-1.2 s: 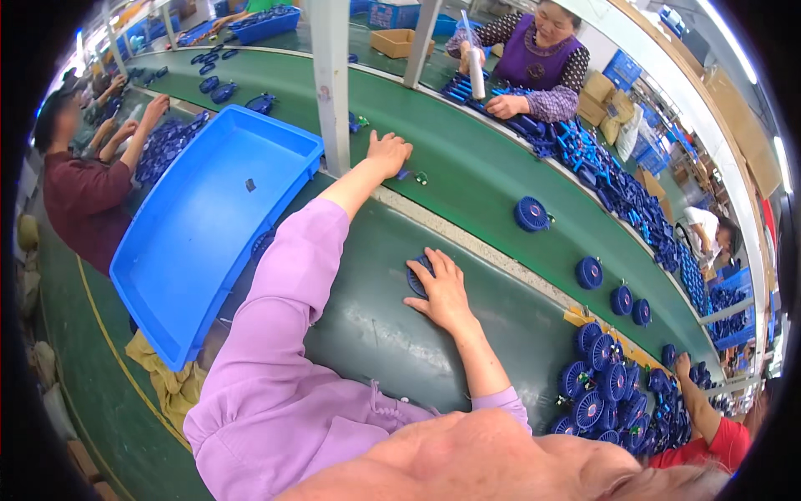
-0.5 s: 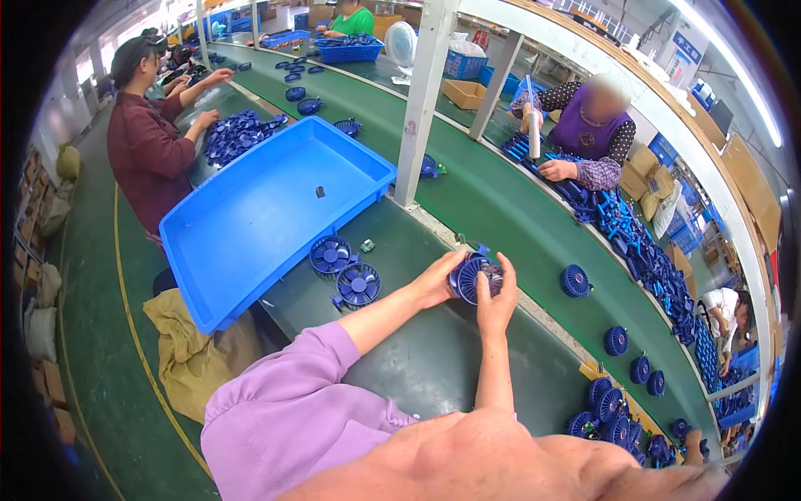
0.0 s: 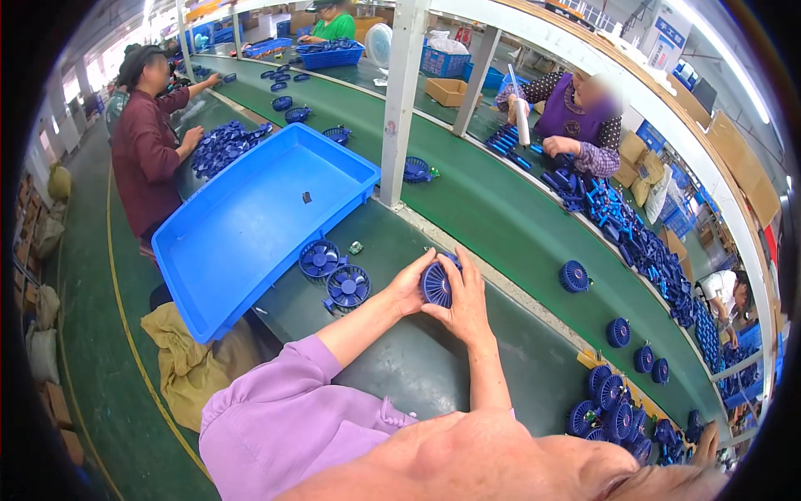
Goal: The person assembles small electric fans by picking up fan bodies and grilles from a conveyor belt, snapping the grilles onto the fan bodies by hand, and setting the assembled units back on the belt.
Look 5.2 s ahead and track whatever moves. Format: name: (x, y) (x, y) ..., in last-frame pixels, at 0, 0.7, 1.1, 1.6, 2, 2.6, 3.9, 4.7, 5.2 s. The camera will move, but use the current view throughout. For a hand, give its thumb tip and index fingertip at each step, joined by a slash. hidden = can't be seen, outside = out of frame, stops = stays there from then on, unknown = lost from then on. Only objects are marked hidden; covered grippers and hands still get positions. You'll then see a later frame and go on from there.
round blue fan grille: (438, 284) (519, 265) (575, 281) stops
blue fan body: (444, 278) (518, 266) (574, 284) stops
blue fan body: (416, 170) (416, 170) (416, 170) (441, 199) (400, 241) stops
blue fan body: (319, 259) (319, 259) (323, 259) (328, 259) (332, 258) (416, 235) (430, 226) (438, 216) (438, 216)
left hand: (432, 249)/(453, 260) (480, 258)/(477, 235) (452, 200)/(449, 163) (443, 216)/(444, 182) (350, 278)/(342, 235) (430, 255)/(426, 216) (368, 244)/(373, 234) (385, 236)/(388, 226) (430, 217)/(420, 212)
right hand: (421, 306)/(444, 258) (508, 269)/(529, 253) (532, 287)/(548, 274) (531, 287)/(542, 276) (532, 283)/(542, 272) (533, 279)/(540, 269) (413, 249)/(428, 224) outside (541, 489)/(557, 488)

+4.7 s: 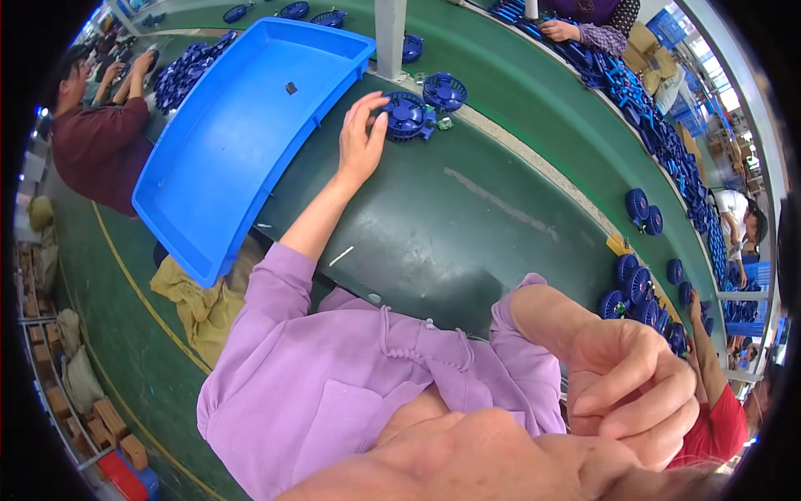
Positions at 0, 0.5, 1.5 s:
blue fan body: (408, 49) (408, 49) (433, 63)
left hand: (389, 114)/(391, 102) (435, 89)/(421, 84) (411, 53)/(411, 53)
right hand: (595, 465)/(618, 473) (621, 427)/(634, 425) (479, 157)/(477, 150)

